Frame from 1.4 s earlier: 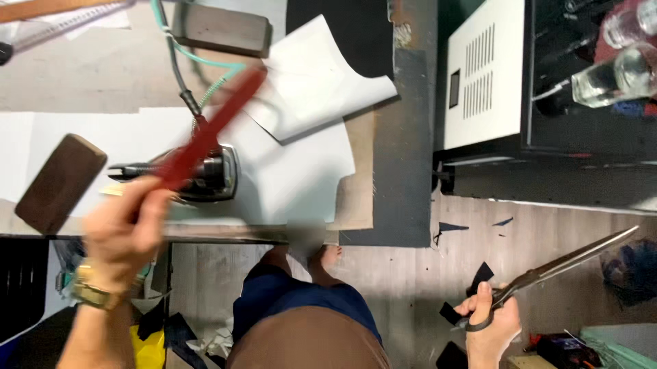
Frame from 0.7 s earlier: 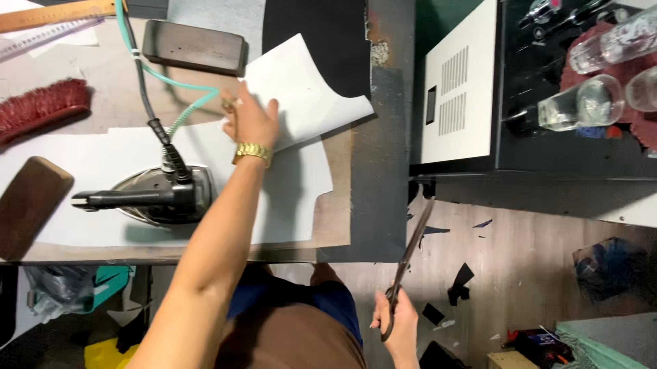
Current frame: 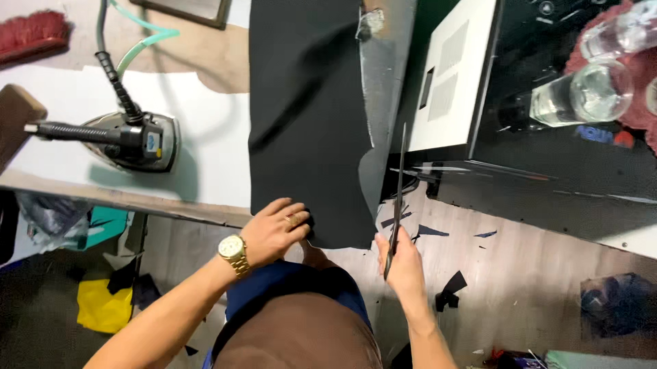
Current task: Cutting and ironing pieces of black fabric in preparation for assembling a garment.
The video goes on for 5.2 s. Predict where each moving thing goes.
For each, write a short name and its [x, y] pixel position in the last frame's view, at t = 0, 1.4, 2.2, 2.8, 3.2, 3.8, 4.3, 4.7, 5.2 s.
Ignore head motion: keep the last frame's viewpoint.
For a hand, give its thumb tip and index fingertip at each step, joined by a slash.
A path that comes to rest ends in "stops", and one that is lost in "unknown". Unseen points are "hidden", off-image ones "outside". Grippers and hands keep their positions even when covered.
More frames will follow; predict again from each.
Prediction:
large tailor's scissors: [397, 210] [323, 137] [323, 137] [323, 137] [323, 137] [346, 169] [385, 253] [376, 268] [368, 259]
black fabric piece with white backing: [310, 118] [288, 166] stops
steam iron: [121, 141] [129, 125] [158, 121] [152, 118] [142, 114] [142, 114] [142, 114] [142, 114] hidden
brown wooden pressing block: [16, 123] outside outside outside [5, 128] [5, 128] hidden hidden hidden
left hand: [304, 230]/[308, 228] outside outside outside [16, 168]/[14, 159] [312, 227]/[312, 203] [333, 238]/[332, 215] [345, 228]/[336, 224] [341, 222]/[334, 222]
right hand: [376, 237]/[381, 249] [31, 111]/[62, 105] [55, 107]/[85, 95] [38, 98]/[71, 88] [273, 165]/[275, 158] [336, 211]/[346, 190] [376, 290]/[376, 281] [376, 303]/[369, 300] [366, 316]/[364, 288]

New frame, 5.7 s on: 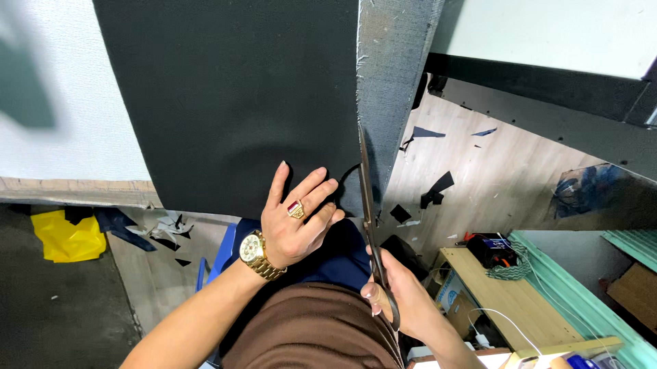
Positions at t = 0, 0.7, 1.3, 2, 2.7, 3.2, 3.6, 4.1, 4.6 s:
large tailor's scissors: [370, 228] [370, 225] [360, 202] [360, 160] [357, 122] [356, 115] [357, 81] [354, 78] [359, 83]
left hand: [343, 212]/[332, 210] [341, 214]/[330, 209] [337, 217]/[327, 212] [328, 219]/[320, 214] [318, 221]/[316, 217] [317, 218]/[315, 218] [314, 223]/[313, 219] [312, 222]/[310, 217] [309, 220]/[309, 219]
right hand: [361, 282]/[362, 256] [361, 294]/[359, 255] [340, 265]/[346, 239] [330, 232]/[339, 211] [324, 195]/[332, 192] [322, 190]/[322, 183] [321, 163]/[326, 161] [319, 159]/[328, 169] [325, 151]/[323, 156]

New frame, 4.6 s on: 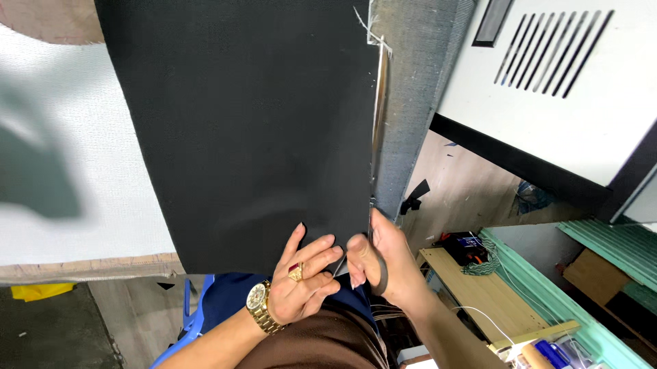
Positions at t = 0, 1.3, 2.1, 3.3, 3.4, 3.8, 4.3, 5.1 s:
large tailor's scissors: [375, 172] [371, 224] [361, 192] [442, 299] [445, 301] [455, 312] [454, 313] [416, 292]
left hand: [331, 286]/[328, 282] [336, 249]/[329, 248] [326, 251]/[324, 248] [440, 230]/[438, 214] [443, 202]/[454, 199] [413, 218]/[403, 216] [410, 217]/[417, 191] [355, 307]/[364, 309]
right hand: [351, 237]/[336, 221] [365, 288]/[343, 252] [335, 263]/[324, 242] [423, 317]/[405, 305] [425, 322]/[407, 310] [433, 332]/[417, 316] [431, 330]/[419, 321] [397, 322]/[394, 303]

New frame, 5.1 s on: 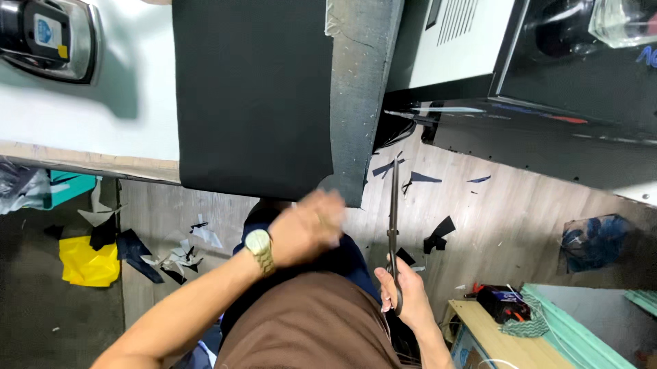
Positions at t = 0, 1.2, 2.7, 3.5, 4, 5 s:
large tailor's scissors: [393, 236] [333, 116] [282, 77] [282, 77] [302, 93] [397, 185]
black fabric piece with white backing: [255, 92] [266, 61] [272, 24] [272, 24] [264, 77] [257, 121]
steam iron: [43, 39] [43, 39] outside stops
left hand: [333, 239]/[339, 238] [310, 208]/[319, 179] outside outside [266, 165]/[263, 146] [307, 174]/[307, 159]
right hand: [376, 269]/[378, 261] [321, 163]/[338, 158] outside [241, 115]/[245, 108] [317, 153]/[321, 132] [424, 219]/[416, 212]

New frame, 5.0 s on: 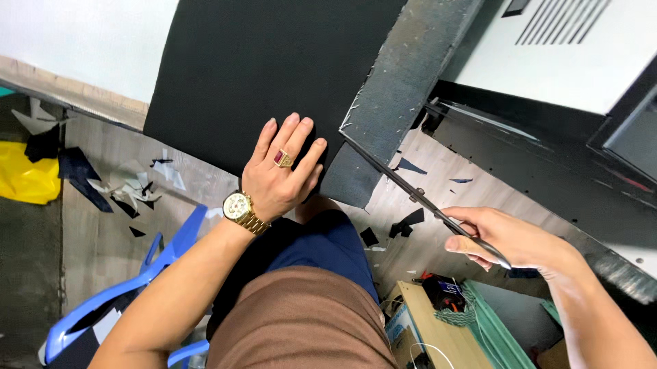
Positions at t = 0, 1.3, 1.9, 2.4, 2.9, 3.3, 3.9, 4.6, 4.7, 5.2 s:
large tailor's scissors: [419, 195] [436, 86] [419, 56] [420, 29] stops
black fabric piece with white backing: [269, 72] [326, 23] [229, 74] outside [109, 50] [116, 65] [91, 56] stops
left hand: [319, 160]/[325, 142] outside outside unknown
right hand: [442, 246]/[429, 230] [389, 140]/[400, 158] [362, 121]/[407, 98] [202, 170]/[258, 124] [266, 77]/[294, 47] [164, 125]/[190, 88] [115, 78]/[129, 59] unknown

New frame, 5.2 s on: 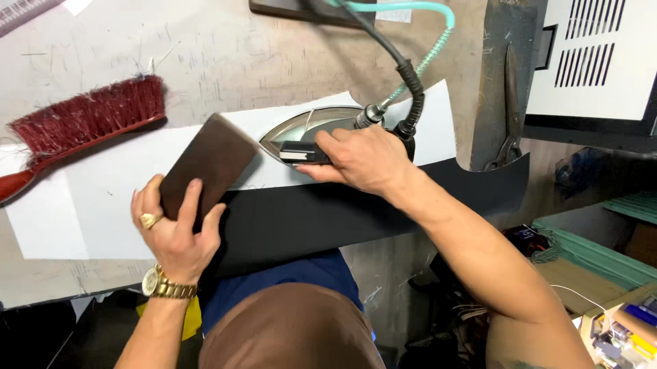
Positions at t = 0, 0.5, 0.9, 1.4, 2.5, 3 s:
steam iron: [328, 140] [355, 123] [358, 117] [358, 113] stops
brown wooden pressing block: [207, 169] [157, 200] [155, 200] [153, 201] [151, 201] [149, 208]
left hand: [225, 203]/[200, 182] [180, 217]/[151, 212] [177, 218]/[151, 215] [173, 224]/[151, 220] [173, 230]/[148, 225] [171, 238]/[135, 237]
right hand: [302, 172]/[330, 149] [332, 149]/[374, 132] [339, 141]/[380, 123] [339, 132]/[380, 117] [353, 134]/[396, 117] [352, 140]/[374, 117]

